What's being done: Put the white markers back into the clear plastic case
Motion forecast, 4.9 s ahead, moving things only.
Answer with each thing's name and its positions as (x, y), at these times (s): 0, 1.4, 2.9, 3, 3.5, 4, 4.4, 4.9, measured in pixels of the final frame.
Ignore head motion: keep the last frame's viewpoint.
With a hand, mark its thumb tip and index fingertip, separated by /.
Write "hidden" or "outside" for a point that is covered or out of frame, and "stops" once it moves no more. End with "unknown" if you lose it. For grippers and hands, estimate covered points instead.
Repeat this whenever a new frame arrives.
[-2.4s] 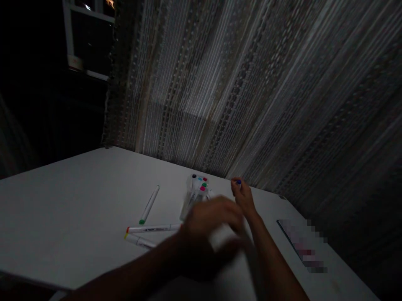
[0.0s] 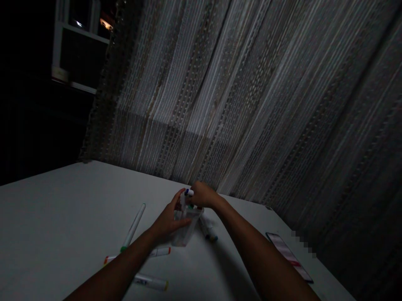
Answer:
white marker with blue cap: (191, 193) (198, 189) (199, 191) (198, 190) (200, 192) (206, 193) (208, 193) (211, 192)
right hand: (189, 201)/(191, 199) (197, 194)/(196, 192) (186, 204)/(193, 197) (186, 201)/(194, 195) (195, 205)/(196, 200) (189, 195)/(189, 190) (192, 195)/(191, 192) (196, 196)/(193, 193)

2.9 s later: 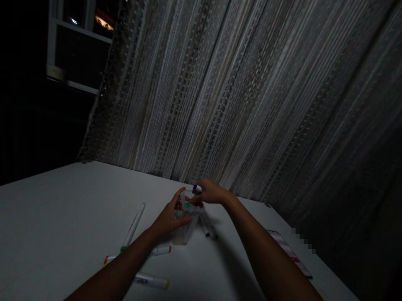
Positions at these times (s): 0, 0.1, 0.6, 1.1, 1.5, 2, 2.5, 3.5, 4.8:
white marker with blue cap: (199, 189) (198, 189) (199, 190) (206, 191) (207, 191) (210, 190) (200, 185) (191, 183) (190, 190)
right hand: (186, 202)/(192, 196) (186, 199)/(193, 193) (194, 203)/(195, 198) (188, 193)/(189, 189) (191, 193)/(191, 191) (195, 194)/(193, 191) (197, 189)/(197, 188) (186, 185)/(189, 181) (190, 194)/(189, 191)

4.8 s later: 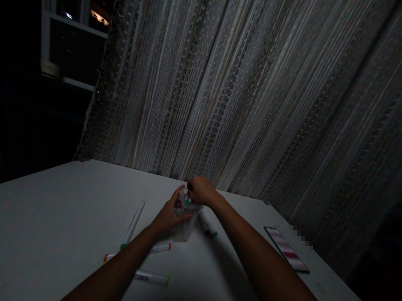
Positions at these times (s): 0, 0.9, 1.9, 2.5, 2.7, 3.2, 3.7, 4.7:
white marker with green cap: (187, 204) hidden hidden (193, 191) (193, 190) (193, 191) (191, 195) (191, 195)
left hand: (192, 215)/(184, 186) (191, 215)/(183, 185) (191, 215)/(183, 186) (192, 215)/(183, 186) (191, 215)/(183, 186) (192, 214)/(183, 185) (192, 214)/(184, 186) (191, 215)/(187, 197)
right hand: (189, 192)/(188, 189) (191, 193)/(191, 195) (189, 198)/(186, 200) (198, 177)/(198, 180) (198, 175)/(198, 179) (191, 189)/(191, 189) (197, 192)/(198, 197) (201, 204)/(192, 212)

